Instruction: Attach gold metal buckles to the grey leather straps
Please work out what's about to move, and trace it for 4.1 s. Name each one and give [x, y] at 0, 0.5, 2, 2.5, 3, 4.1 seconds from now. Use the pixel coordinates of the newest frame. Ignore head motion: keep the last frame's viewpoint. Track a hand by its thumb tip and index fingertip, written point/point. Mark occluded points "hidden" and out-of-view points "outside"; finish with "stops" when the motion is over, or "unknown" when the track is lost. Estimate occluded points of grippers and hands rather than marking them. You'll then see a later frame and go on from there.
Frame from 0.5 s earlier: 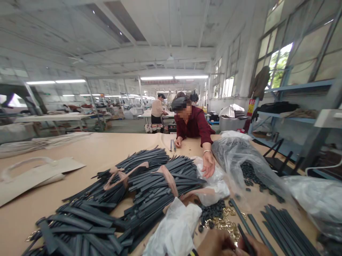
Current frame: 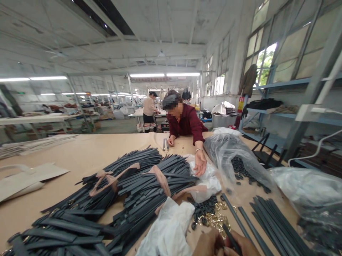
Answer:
grey leather strap: [233, 240] [235, 235] [265, 236] [260, 232] [251, 230] hidden
handful of small dark strap loops: hidden hidden [196, 189] hidden hidden [186, 153]
left hand: [227, 252]/[225, 247] [215, 240]/[221, 241] [203, 185]/[202, 188] unknown

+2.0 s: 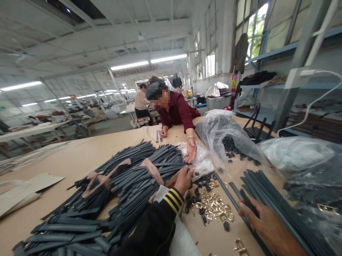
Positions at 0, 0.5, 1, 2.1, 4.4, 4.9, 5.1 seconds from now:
grey leather strap: [250, 206] [246, 203] [238, 202] hidden [208, 222] [206, 218] [210, 219]
handful of small dark strap loops: [192, 173] hidden hidden [178, 140] stops

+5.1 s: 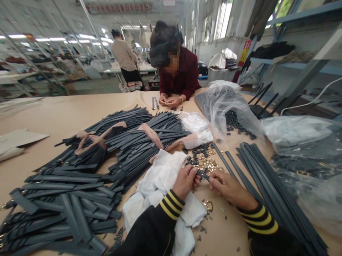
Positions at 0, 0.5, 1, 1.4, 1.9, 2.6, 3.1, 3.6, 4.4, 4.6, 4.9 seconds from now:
grey leather strap: [206, 177] [233, 160] [235, 160] [215, 171] [212, 172] [216, 171] [211, 170] [208, 178] [204, 176] [206, 180] [202, 176]
gold metal buckle: hidden [230, 196] [227, 178] [204, 171] [201, 173] [208, 176] [203, 171] [198, 170] [205, 177] [206, 180] [206, 175]
left hand: [196, 166]/[196, 172] [212, 180]/[212, 182] [225, 189]/[226, 190] [207, 172]/[204, 176] [206, 171]/[204, 177] [207, 175]/[209, 174] [207, 172]/[204, 173] [199, 166]/[197, 167] [207, 175]/[207, 179] stops
right hand: [212, 178]/[212, 184] [227, 166]/[226, 170] [228, 165]/[229, 171] [209, 176]/[210, 179] [206, 177]/[208, 182] [210, 177]/[211, 179] [209, 174]/[209, 174] [212, 179]/[208, 179] [208, 180]/[209, 182] [209, 184]/[207, 184] [204, 178]/[206, 176]

